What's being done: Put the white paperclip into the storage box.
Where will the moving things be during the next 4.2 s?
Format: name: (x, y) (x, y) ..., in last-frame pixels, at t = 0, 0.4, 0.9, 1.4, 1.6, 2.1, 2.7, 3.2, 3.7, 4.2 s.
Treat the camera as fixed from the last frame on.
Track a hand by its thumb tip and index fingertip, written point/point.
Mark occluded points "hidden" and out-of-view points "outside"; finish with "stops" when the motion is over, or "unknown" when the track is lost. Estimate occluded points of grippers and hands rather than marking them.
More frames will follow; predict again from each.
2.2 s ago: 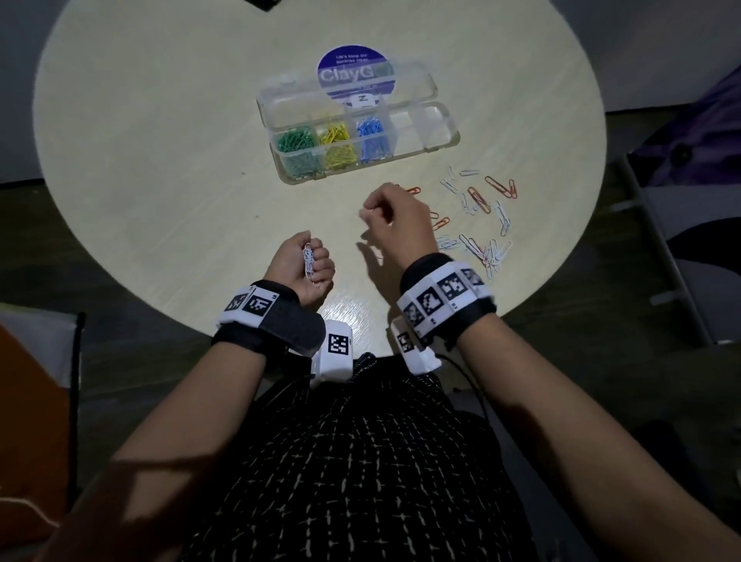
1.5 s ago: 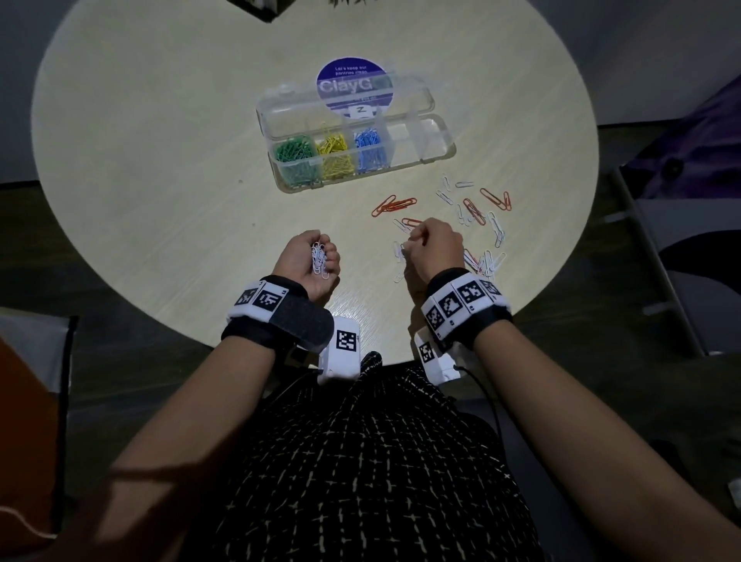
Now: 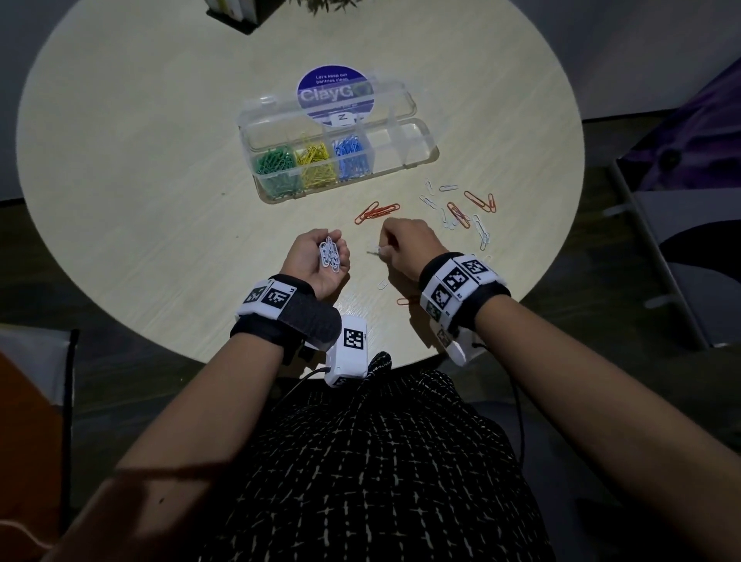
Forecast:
bunch of white paperclips: (330, 254) (339, 249) (373, 239) (375, 215) (366, 221) (360, 220) (377, 220) (389, 233) (390, 239) (384, 231)
left hand: (328, 234)/(338, 235) (341, 232)/(353, 226) (371, 218)/(392, 216) (381, 185)/(388, 198) (361, 189)/(377, 199) (357, 200)/(374, 196) (379, 199)/(391, 202) (395, 211)/(406, 218) (388, 216)/(407, 213) (383, 206)/(404, 199)
right hand: (388, 246)/(384, 245) (398, 274)/(390, 270) (395, 225)/(409, 227) (433, 192)/(435, 192) (434, 196)/(434, 199) (431, 186)/(429, 185) (454, 166)/(445, 167) (466, 188)/(457, 186) (443, 218)/(436, 212) (398, 201)/(402, 197)

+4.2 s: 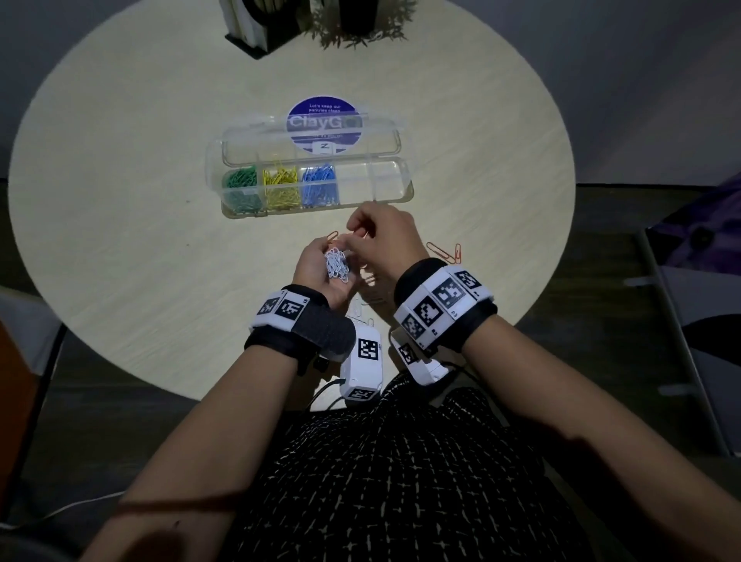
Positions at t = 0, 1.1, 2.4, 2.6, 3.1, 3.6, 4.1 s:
bunch of white paperclips: (337, 264) hidden (354, 183) stops
bunch of white paperclips: hidden hidden (389, 249) (367, 240) (358, 252) (341, 251) (343, 277)
left hand: (336, 239)/(353, 236) (398, 138)/(397, 156) (386, 231)/(402, 238) (366, 219)/(376, 243) (353, 223)/(369, 236) (332, 226)/(355, 236) (338, 252)/(347, 256)
right hand: (340, 236)/(344, 233) (450, 254)/(445, 258) (425, 213)/(424, 215) (432, 252)/(431, 251) (457, 244)/(453, 243) (431, 264)/(423, 262) (427, 312)/(428, 312)

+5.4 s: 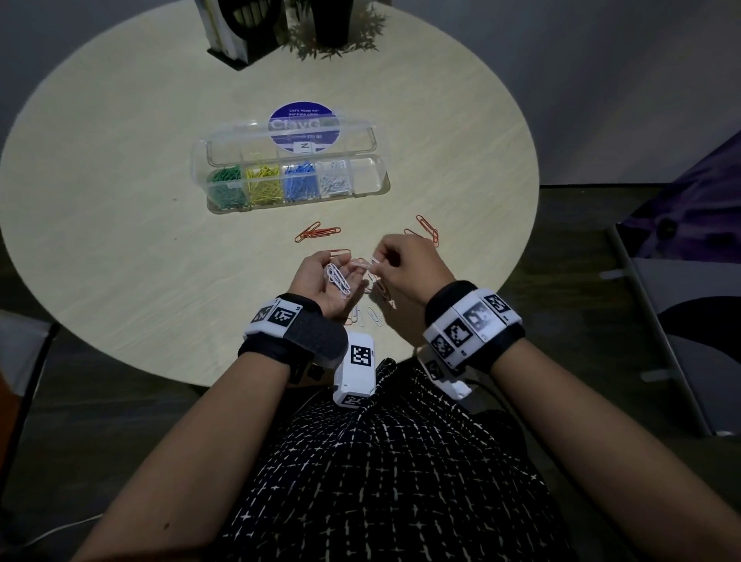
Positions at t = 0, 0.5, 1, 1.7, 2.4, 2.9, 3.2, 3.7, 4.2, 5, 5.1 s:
bunch of white paperclips: (338, 278) (312, 277) (303, 282) (323, 278) (285, 284) (303, 279) (301, 284) (286, 282) (307, 284) (280, 294) (280, 295)
left hand: (331, 253)/(349, 255) (297, 235)/(312, 265) (302, 254)/(304, 264) (314, 250)/(336, 252) (290, 262)/(287, 269) (296, 257)/(313, 255) (295, 262)/(302, 266) (275, 259)/(296, 256) (298, 262)/(314, 263) (273, 265)/(284, 271) (273, 266)/(284, 272)
right hand: (367, 266)/(372, 267) (377, 276)/(378, 277) (391, 309)/(385, 305) (339, 250)/(343, 244) (356, 275)/(356, 270) (346, 252)/(349, 253) (330, 243)/(335, 247) (336, 276)/(338, 270) (327, 250)/(327, 256) (358, 290)/(347, 292) (358, 301)/(345, 298)

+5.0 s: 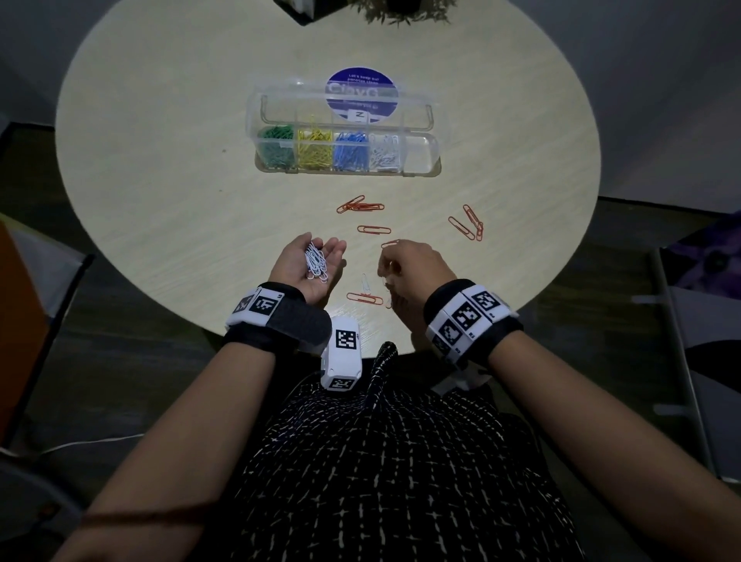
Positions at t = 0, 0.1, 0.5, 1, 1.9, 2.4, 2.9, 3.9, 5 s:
bunch of white paperclips: (316, 262) (316, 263) (307, 267) (308, 264) (332, 267) (326, 261) (321, 260) (341, 277) hidden
left hand: (313, 232)/(324, 239) (313, 233)/(324, 241) (302, 238)/(313, 246) (303, 235)/(315, 243) (335, 246)/(350, 246) (335, 230)/(331, 247) (330, 230)/(328, 246) (344, 248)/(347, 258) (390, 54)/(407, 90)
right hand: (393, 271)/(382, 271) (392, 282)/(379, 277) (402, 270)/(399, 267) (393, 264)/(389, 260) (350, 233)/(355, 234) (400, 252)/(395, 253) (399, 297)/(389, 291) (419, 307)/(405, 299) (475, 203)/(468, 205)

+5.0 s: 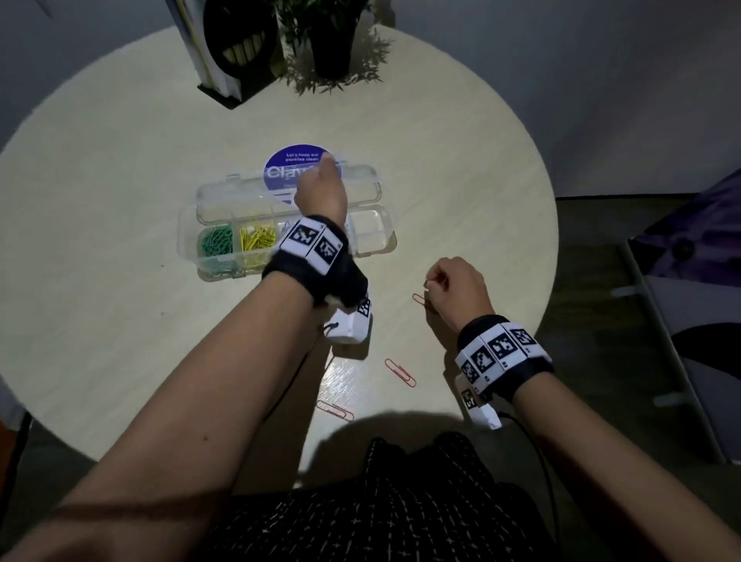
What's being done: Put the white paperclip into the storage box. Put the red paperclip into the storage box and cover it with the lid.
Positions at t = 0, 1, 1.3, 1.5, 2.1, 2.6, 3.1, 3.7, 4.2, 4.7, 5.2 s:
bunch of red paperclips: (315, 303) (315, 303) (315, 303) (315, 303) (315, 303) (292, 326) (292, 372) (269, 369) (271, 354) (284, 342) (265, 337)
left hand: (318, 152)/(343, 186) (432, 305)/(432, 292) (422, 300)/(428, 305) (404, 279)/(419, 274) (346, 291)/(353, 307) (290, 315)/(294, 327) (272, 343)/(305, 348) (257, 347)/(267, 352) (263, 335)/(269, 332) (268, 318)/(285, 320) (254, 316)/(262, 320)
right hand: (436, 280)/(430, 280) (478, 310)/(466, 314) (482, 325)/(471, 324) (477, 306)/(462, 304) (448, 310)/(452, 308) (401, 370)/(402, 362) (324, 357)/(318, 356) (337, 392)/(334, 387) (348, 327)/(345, 319) (296, 305)/(294, 304) (324, 300)/(326, 292)

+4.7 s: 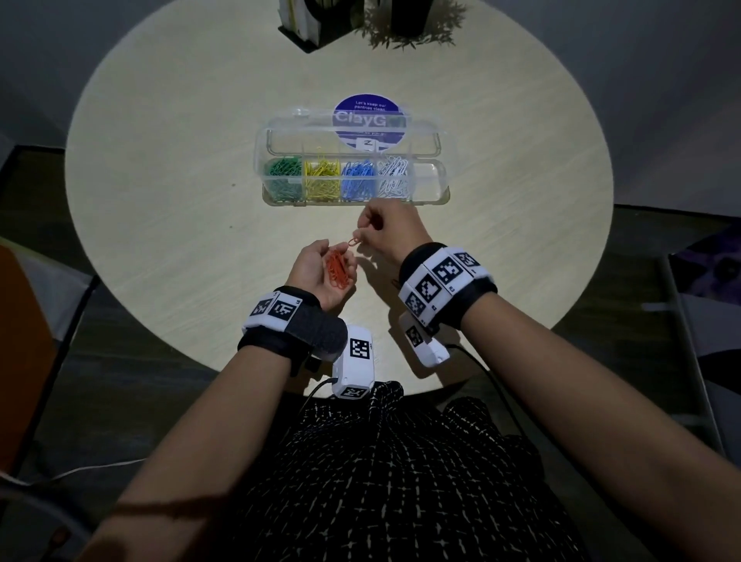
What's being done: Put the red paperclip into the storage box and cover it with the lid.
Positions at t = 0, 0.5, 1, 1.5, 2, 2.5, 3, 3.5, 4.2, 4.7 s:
bunch of red paperclips: (337, 269) (320, 262) (345, 263) (349, 261) (376, 263) (401, 218) (426, 172) stops
left hand: (327, 243)/(346, 244) (314, 240)/(324, 241) (335, 239)/(359, 235) (348, 243)/(358, 242) (366, 234)/(388, 241) (442, 79)/(454, 117) (369, 71)/(385, 84) (247, 88)/(265, 113) (277, 139)/(285, 122) (324, 191)/(311, 156)
right hand: (358, 231)/(356, 230) (379, 237)/(380, 231) (363, 236)/(364, 231) (405, 281)/(409, 279) (395, 244)/(394, 246) (483, 180)/(476, 186) (458, 156)/(454, 155) (390, 189)/(416, 117) (405, 195)/(438, 154) (431, 207)/(435, 194)

